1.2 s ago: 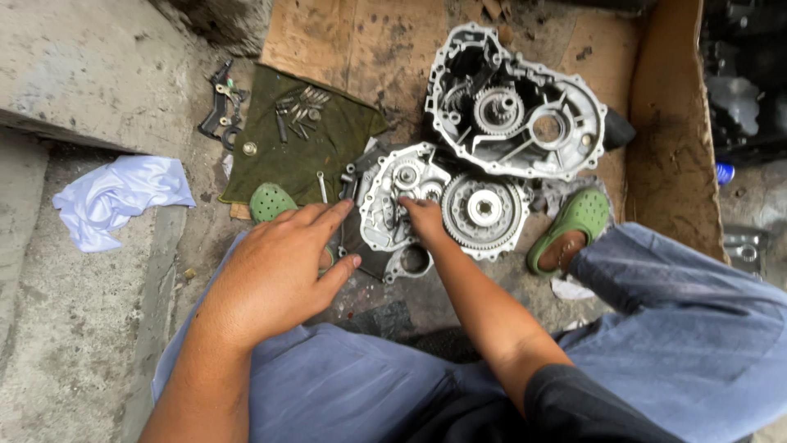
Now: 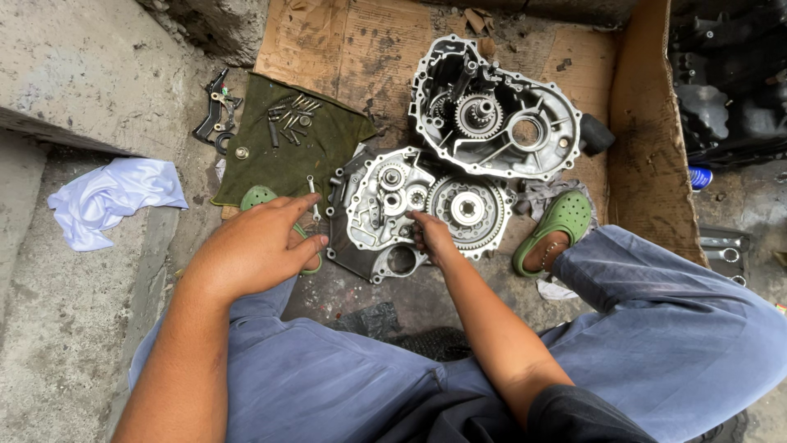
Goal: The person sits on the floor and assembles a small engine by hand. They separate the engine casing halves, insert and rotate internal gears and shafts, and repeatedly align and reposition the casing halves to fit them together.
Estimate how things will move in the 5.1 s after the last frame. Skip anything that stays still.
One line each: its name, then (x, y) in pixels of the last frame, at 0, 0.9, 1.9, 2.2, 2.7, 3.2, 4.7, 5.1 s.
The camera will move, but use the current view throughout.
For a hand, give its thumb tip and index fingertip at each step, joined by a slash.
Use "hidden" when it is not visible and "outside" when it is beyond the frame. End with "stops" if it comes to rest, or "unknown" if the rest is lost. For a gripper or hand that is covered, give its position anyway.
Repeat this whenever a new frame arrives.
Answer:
left hand: (322, 240)/(313, 191) (328, 251)/(322, 200) (323, 257)/(319, 200) (325, 257)/(321, 201) (326, 257)/(320, 200) (325, 253)/(318, 200) (319, 258)/(309, 204) (320, 259)/(313, 202)
right hand: (416, 215)/(407, 217) (412, 217)/(406, 220) (406, 220)/(400, 223) (409, 213)/(407, 214) (402, 175)/(409, 176) (393, 173)/(400, 178) (397, 171)/(403, 174) (392, 180)/(404, 164)

